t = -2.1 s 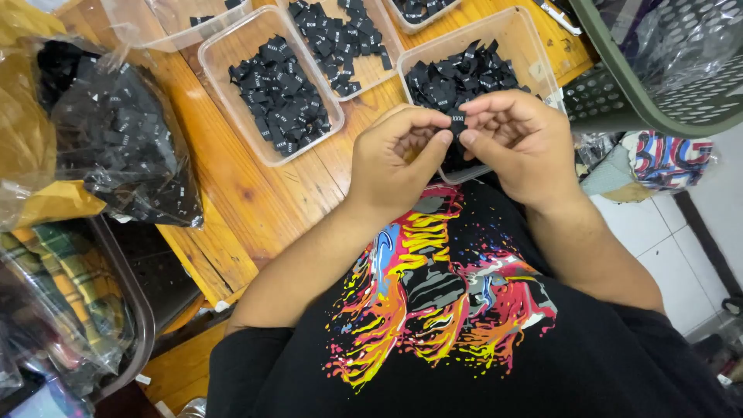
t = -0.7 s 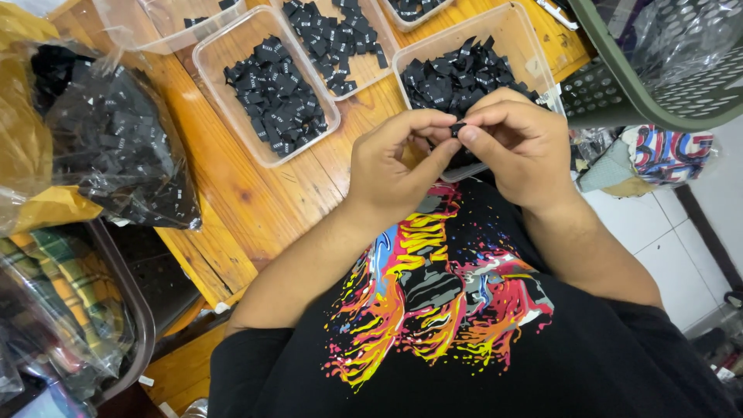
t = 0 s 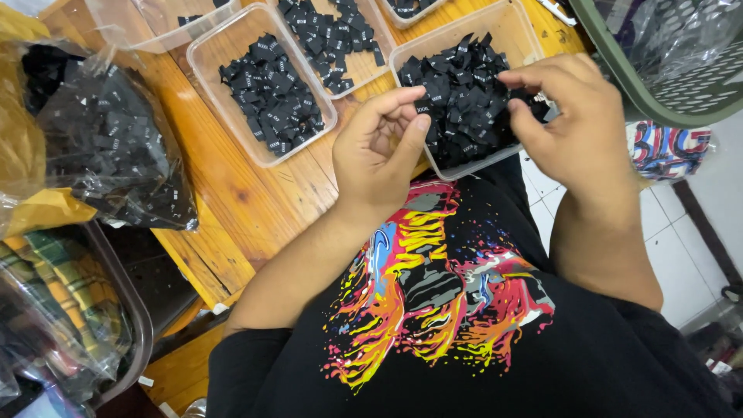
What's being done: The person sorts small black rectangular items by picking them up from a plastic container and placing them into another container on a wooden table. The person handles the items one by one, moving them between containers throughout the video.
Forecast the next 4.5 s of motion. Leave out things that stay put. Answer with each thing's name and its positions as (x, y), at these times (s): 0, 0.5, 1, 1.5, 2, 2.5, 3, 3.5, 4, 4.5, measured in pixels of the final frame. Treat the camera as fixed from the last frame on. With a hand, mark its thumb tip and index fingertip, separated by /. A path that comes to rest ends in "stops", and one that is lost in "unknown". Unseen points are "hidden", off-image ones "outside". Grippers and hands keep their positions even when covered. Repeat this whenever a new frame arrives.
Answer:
small black size labels: (423, 107) (426, 108) (426, 111) (429, 116) (434, 119) (432, 121) (433, 122) (433, 124) (439, 127) (447, 132)
left hand: (422, 120)/(419, 92) (426, 121)/(427, 95) (427, 123)/(424, 102) (430, 126)/(429, 107) (433, 129)/(434, 112) (433, 129)/(433, 113) (434, 130)/(435, 116) (435, 130)/(436, 117) (440, 134)/(440, 125) (443, 137)/(445, 130)
right hand: (516, 99)/(505, 80) (478, 120)/(474, 104) (495, 103)/(490, 74) (456, 132)/(443, 106) (479, 102)/(476, 69) (474, 111)/(485, 82) (459, 135)/(461, 117) (461, 125)/(465, 95) (454, 138)/(471, 128) (453, 145)/(469, 132)

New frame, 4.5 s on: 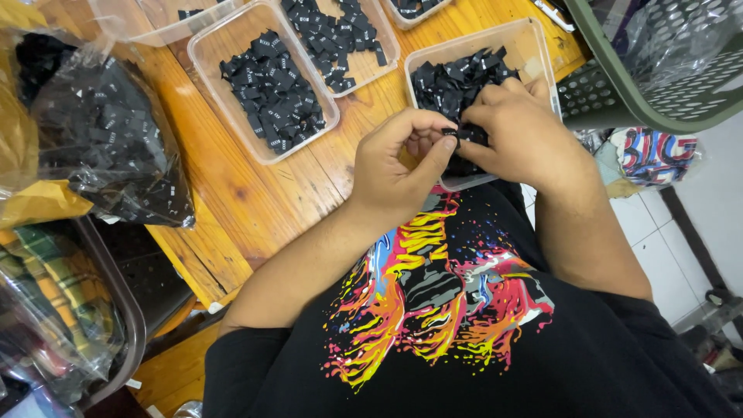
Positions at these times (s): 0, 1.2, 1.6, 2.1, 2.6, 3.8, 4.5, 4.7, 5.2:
small black size labels: (449, 132) (425, 122) (422, 121) (421, 120) (442, 125) (457, 137) (460, 139) (460, 134) hidden
large clear plastic container of black labels: (483, 100) (473, 82) (470, 77) stops
left hand: (449, 137)/(451, 130) (428, 127)/(432, 118) (424, 126)/(428, 117) (423, 125)/(426, 116) (440, 133)/(441, 119) (459, 146)/(451, 116) (456, 150)/(449, 113) (453, 150)/(447, 115) (461, 183)/(463, 166)
right hand: (454, 146)/(469, 133) (500, 155)/(479, 156) (470, 156)/(474, 122) (457, 148)/(460, 120) (450, 151)/(453, 123) (465, 146)/(466, 136) (457, 141)/(466, 136) (462, 128)/(472, 132) (304, 100)/(313, 94)

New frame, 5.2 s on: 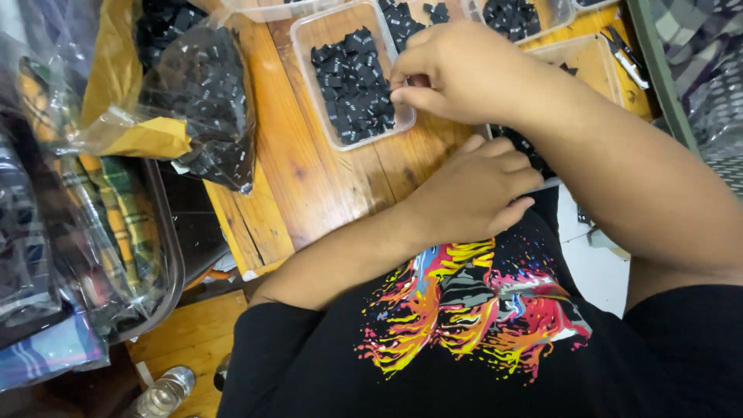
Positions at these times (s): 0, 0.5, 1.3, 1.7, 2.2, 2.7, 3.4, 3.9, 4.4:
small black size label: hidden hidden hidden hidden (555, 120) (530, 121) (527, 119) (526, 129) (534, 127)
left hand: (530, 206)/(533, 190) (522, 205)/(519, 194) (479, 131)/(481, 118) (482, 133)/(486, 119) (526, 140)/(537, 126) (529, 129)/(536, 109) (520, 126)/(525, 113) (521, 129)/(534, 124) (528, 133)/(535, 128)
right hand: (397, 97)/(406, 94) (439, 76)/(435, 70) (529, 122)/(518, 88) (509, 134)/(507, 109) (555, 118)/(548, 111) (541, 135)/(539, 112) (559, 125)/(561, 102) (561, 123)/(564, 104) (558, 125)/(567, 102)

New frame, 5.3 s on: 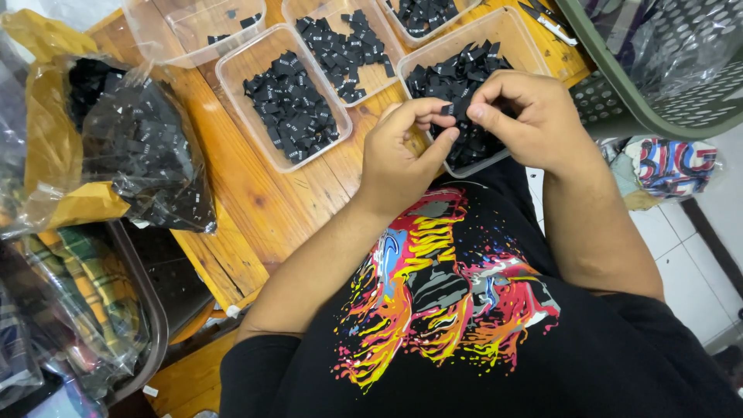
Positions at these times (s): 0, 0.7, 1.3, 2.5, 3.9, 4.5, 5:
left hand: (453, 130)/(447, 108) (434, 117)/(440, 114) (441, 123)/(444, 119) (451, 134)/(456, 133) (431, 123)/(438, 122) (426, 119)/(429, 117) (436, 128)/(424, 134)
right hand: (472, 109)/(474, 113) (464, 119)/(459, 107) (468, 121)/(462, 104) (464, 117)/(460, 107) (498, 85)/(496, 81) (471, 107)/(473, 86) (475, 100)/(478, 95)

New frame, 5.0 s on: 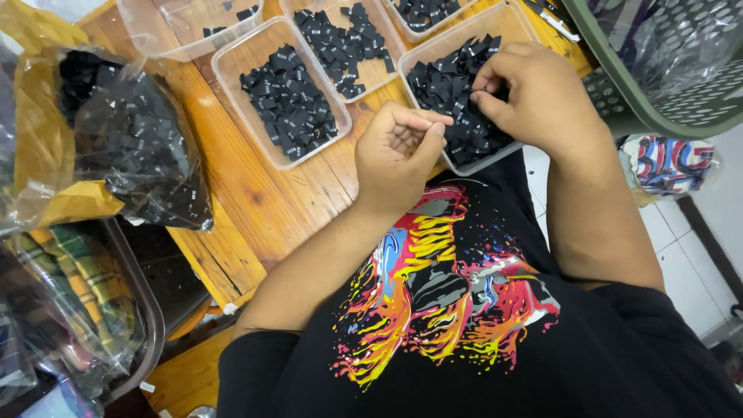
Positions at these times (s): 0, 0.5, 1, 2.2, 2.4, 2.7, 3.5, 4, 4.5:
small stack of black size labels: (475, 95) (472, 95) (440, 117) (410, 110) (413, 109) (422, 113) (433, 117) stops
left hand: (440, 126)/(429, 132) (435, 119)/(433, 115) (427, 116)/(427, 108) (405, 109)/(420, 107) (406, 109)/(420, 102) (405, 110)/(419, 104) (439, 118)/(441, 106) stops
right hand: (479, 96)/(482, 92) (474, 94)/(479, 93) (456, 107)/(458, 115) (511, 85)/(504, 69) (462, 112)/(446, 92) (445, 119)/(433, 104) (450, 118)/(452, 113) (449, 126)/(453, 117) (443, 122)/(449, 114)

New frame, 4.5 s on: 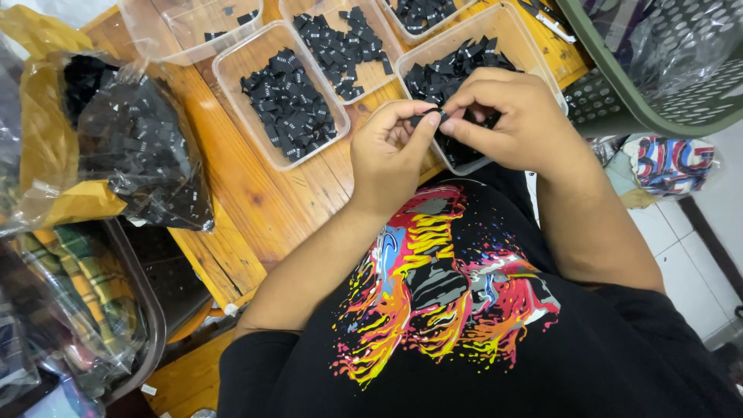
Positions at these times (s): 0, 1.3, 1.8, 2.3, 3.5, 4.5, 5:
small stack of black size labels: (430, 116) (438, 117) (434, 119) (439, 126) (448, 132) (419, 126) (408, 124)
left hand: (433, 116)/(433, 109) (441, 120)/(446, 118) (441, 122)/(445, 120) (441, 125)/(446, 128) (452, 136)/(454, 140) (430, 124)/(434, 130) (417, 121)/(420, 128)
right hand: (440, 122)/(445, 114) (451, 121)/(456, 123) (467, 113)/(467, 103) (454, 125)/(450, 111) (453, 120)/(450, 111) (475, 96)/(474, 67) (487, 82)/(488, 57)

